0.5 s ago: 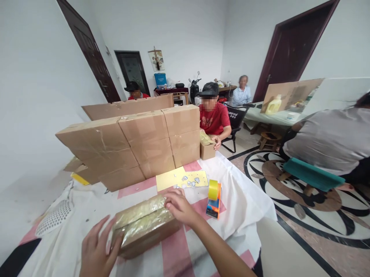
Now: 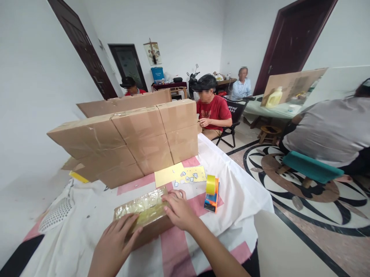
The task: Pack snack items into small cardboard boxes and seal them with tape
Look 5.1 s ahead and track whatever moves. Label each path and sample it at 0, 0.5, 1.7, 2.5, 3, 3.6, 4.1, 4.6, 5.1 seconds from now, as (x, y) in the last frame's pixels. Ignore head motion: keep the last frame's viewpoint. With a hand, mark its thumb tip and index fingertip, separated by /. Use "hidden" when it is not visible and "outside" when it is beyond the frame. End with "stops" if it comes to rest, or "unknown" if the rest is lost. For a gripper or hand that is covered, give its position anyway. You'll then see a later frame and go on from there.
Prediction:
small cardboard box with glossy taped flaps: (145, 217) (146, 217) (147, 217) (142, 228) stops
orange and blue tape dispenser with yellow roll: (212, 193) (212, 193) (213, 193) (209, 245) (217, 238) outside outside outside (224, 276)
left hand: (140, 229)/(137, 217) (135, 233)/(135, 216) (139, 229)/(138, 213) (207, 259)/(211, 264) outside outside/(171, 274) outside/(190, 239) outside/(197, 272) outside
right hand: (165, 208)/(160, 199) (219, 188)/(223, 181) (210, 187)/(206, 188) (216, 222)/(213, 235) (229, 204)/(217, 211) unknown

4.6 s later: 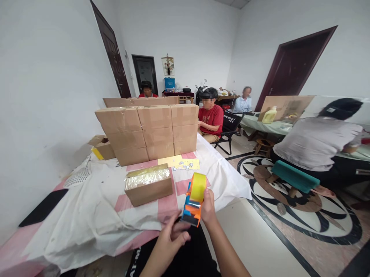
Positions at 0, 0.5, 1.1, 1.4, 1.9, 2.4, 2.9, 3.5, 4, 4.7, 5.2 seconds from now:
small cardboard box with glossy taped flaps: (149, 185) (149, 185) (149, 185) (149, 185) (149, 185) (149, 185) (149, 185) (149, 185) (147, 182) (154, 183) (156, 182)
orange and blue tape dispenser with yellow roll: (195, 199) (199, 193) (197, 197) (194, 219) outside (205, 188) (192, 175) stops
strip of clear tape: (183, 225) (188, 229) (187, 237) (193, 246) (202, 259) (166, 238) (145, 247) (150, 231) hidden hidden hidden
left hand: (185, 228)/(183, 213) (188, 238)/(192, 247) (188, 239)/(193, 246) (192, 251)/(200, 264) (192, 262)/(195, 268) (163, 248)/(168, 247) (147, 246)/(153, 236) (149, 232)/(150, 217) (144, 196)/(141, 182) (152, 198)/(145, 185) (155, 196)/(156, 186)
right hand: (206, 189)/(194, 192) (211, 184)/(196, 188) (211, 181)/(196, 187) (204, 199)/(195, 208) (243, 249)/outside (211, 174)/(204, 180) (194, 168)/(194, 174) (151, 204)/(151, 208) (142, 170)/(145, 171) (163, 188)/(168, 167) (168, 199)/(176, 172)

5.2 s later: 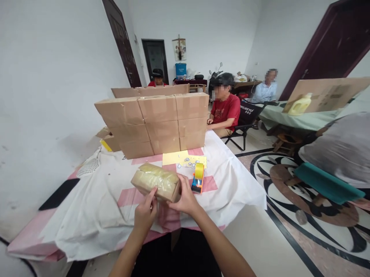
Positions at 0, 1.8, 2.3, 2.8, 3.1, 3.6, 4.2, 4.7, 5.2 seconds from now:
small cardboard box with glossy taped flaps: (157, 183) (212, 134) stops
block of taped-together cardboard boxes: (158, 125) (155, 121) (156, 122) (157, 122) (168, 123) (161, 120) stops
small cardboard box with torn corrugated flap: (108, 139) (108, 139) (108, 139) (108, 139) (108, 139) (103, 136) (96, 135) (78, 167) (128, 178)
left hand: (154, 199)/(156, 188) (100, 123)/(98, 123) unknown
right hand: (168, 204)/(177, 174) (208, 139)/(224, 134) unknown

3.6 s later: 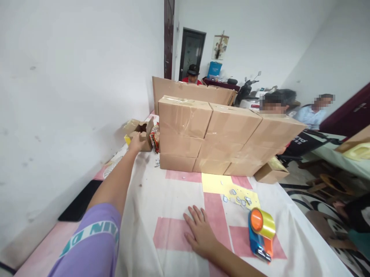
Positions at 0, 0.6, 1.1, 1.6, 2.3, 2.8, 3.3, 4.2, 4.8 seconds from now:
small cardboard box with torn corrugated flap: (140, 135) (137, 136) (127, 199) (187, 227) (194, 207) (194, 207) (195, 206) (200, 227) (197, 222)
yellow snack box: (128, 140) (128, 140) (128, 140) (128, 140) (128, 140) (129, 132) (118, 135) (211, 197) (185, 206)
left hand: (146, 141)/(141, 133) (147, 139)/(138, 132) (113, 200)/(93, 201) (143, 232)/(141, 217) (134, 151)/(129, 144) (133, 139)/(125, 135) (116, 139)/(100, 132) (199, 240)/(204, 226) (196, 243)/(207, 230)
right hand: (187, 235)/(182, 216) (187, 234)/(184, 217) (197, 231)/(194, 220) (207, 257)/(220, 208) (206, 241)/(213, 210) unknown

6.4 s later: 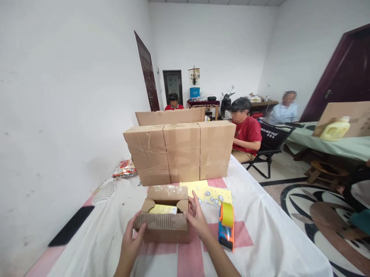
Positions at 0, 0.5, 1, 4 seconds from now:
left hand: (144, 222)/(142, 211) (145, 222)/(144, 208) (146, 221)/(147, 209) (164, 233)/(168, 217)
right hand: (185, 210)/(192, 191) (180, 205)/(178, 196) (181, 206)/(176, 205) outside

